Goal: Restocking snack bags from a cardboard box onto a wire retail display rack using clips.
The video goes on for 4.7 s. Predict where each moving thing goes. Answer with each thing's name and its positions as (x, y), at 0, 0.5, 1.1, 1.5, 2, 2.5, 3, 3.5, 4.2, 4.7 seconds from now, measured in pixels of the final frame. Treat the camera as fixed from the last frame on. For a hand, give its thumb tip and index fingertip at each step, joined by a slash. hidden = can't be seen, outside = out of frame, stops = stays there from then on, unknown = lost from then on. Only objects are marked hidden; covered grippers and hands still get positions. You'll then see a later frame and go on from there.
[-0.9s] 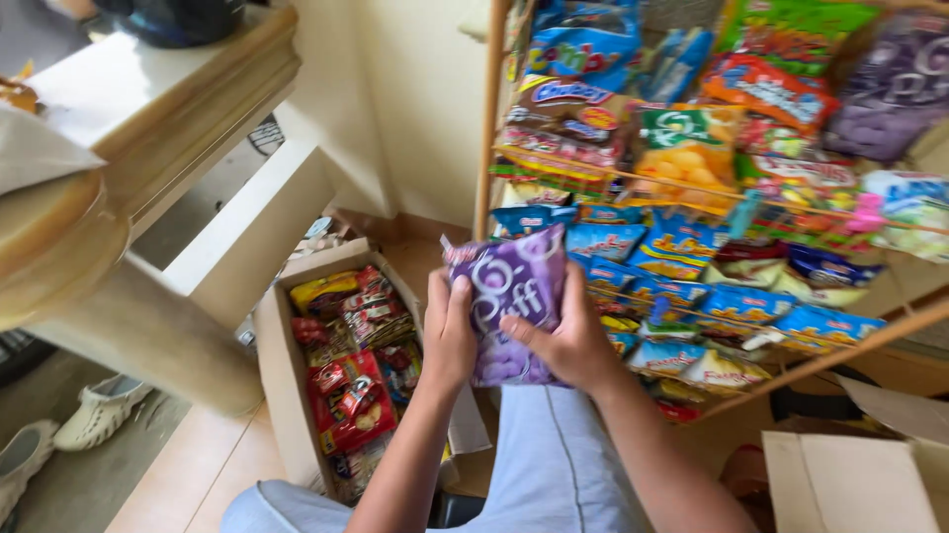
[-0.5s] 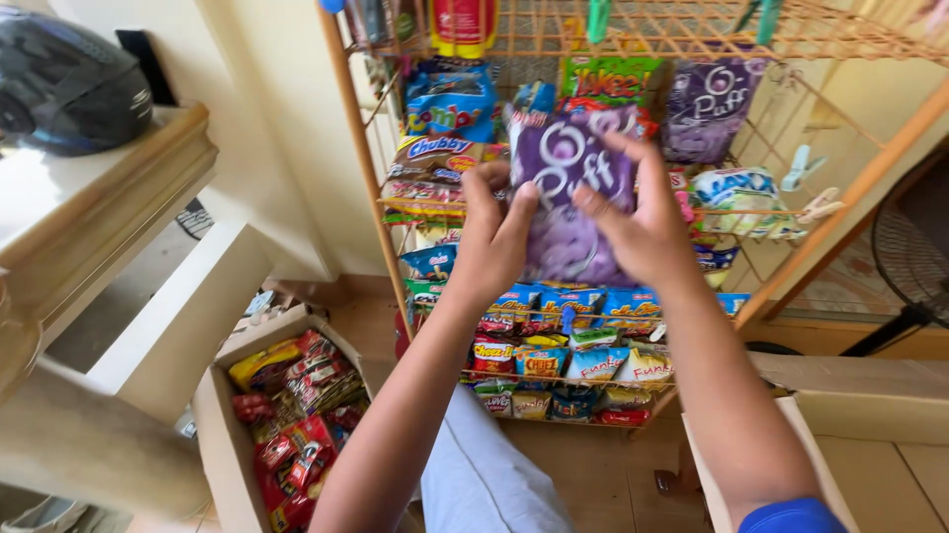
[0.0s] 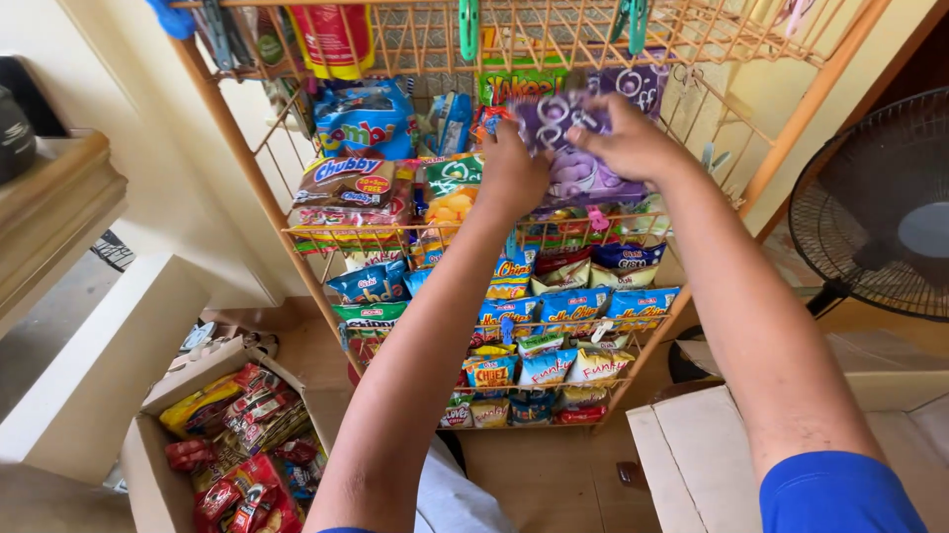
purple O-Puff snack bag: (575, 151) (562, 171) (540, 174) (542, 172) (540, 170) (542, 175) (552, 170) stops
green and orange O-Puff snack bag: (454, 192) (454, 192) (450, 178) (456, 173) (452, 173) (455, 179) (460, 187) stops
left hand: (548, 149)/(514, 117) (542, 177)/(515, 153) (504, 186)/(458, 168) (498, 189)/(464, 164) (497, 185)/(462, 167) (497, 185)/(490, 182) (434, 279)/(423, 254) (239, 465)/(228, 451) (228, 496)/(216, 477) (244, 501)/(238, 485)
right hand: (567, 132)/(588, 102) (560, 164)/(586, 141) (552, 175)/(579, 153) (552, 171)/(587, 155) (550, 177)/(569, 159) (559, 180)/(561, 141) (496, 296)/(497, 299) (286, 413)/(283, 407) (271, 465)/(281, 455) (258, 481)/(283, 470)

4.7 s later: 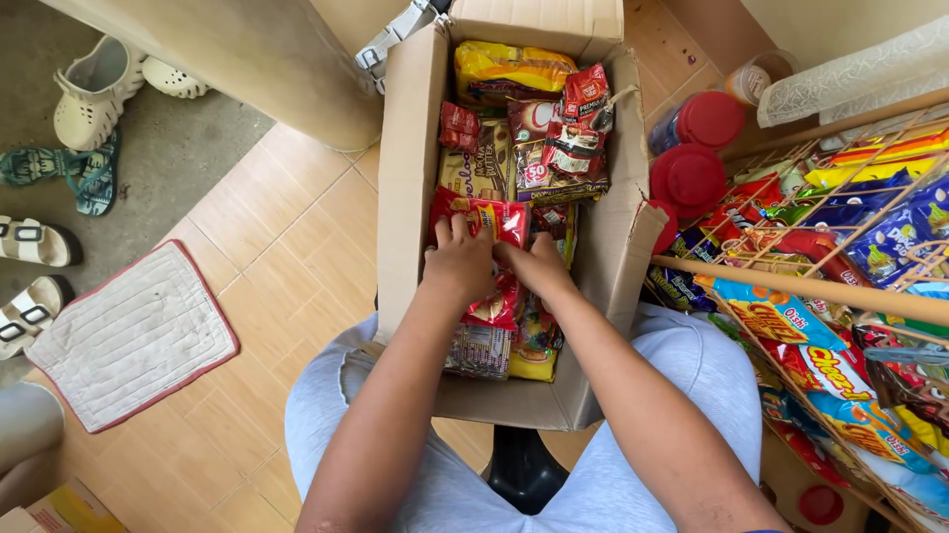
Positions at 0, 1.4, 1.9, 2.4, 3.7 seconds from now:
red Fita crackers pack: (479, 255) (528, 161) (534, 192) (558, 201) hidden
left hand: (484, 271)/(482, 239) (510, 203)/(495, 163) (454, 161)/(460, 152) (474, 169)/(486, 167) unknown
right hand: (499, 245)/(523, 246) (631, 181)/(597, 150) (585, 214)/(587, 181) (632, 180)/(622, 164) unknown

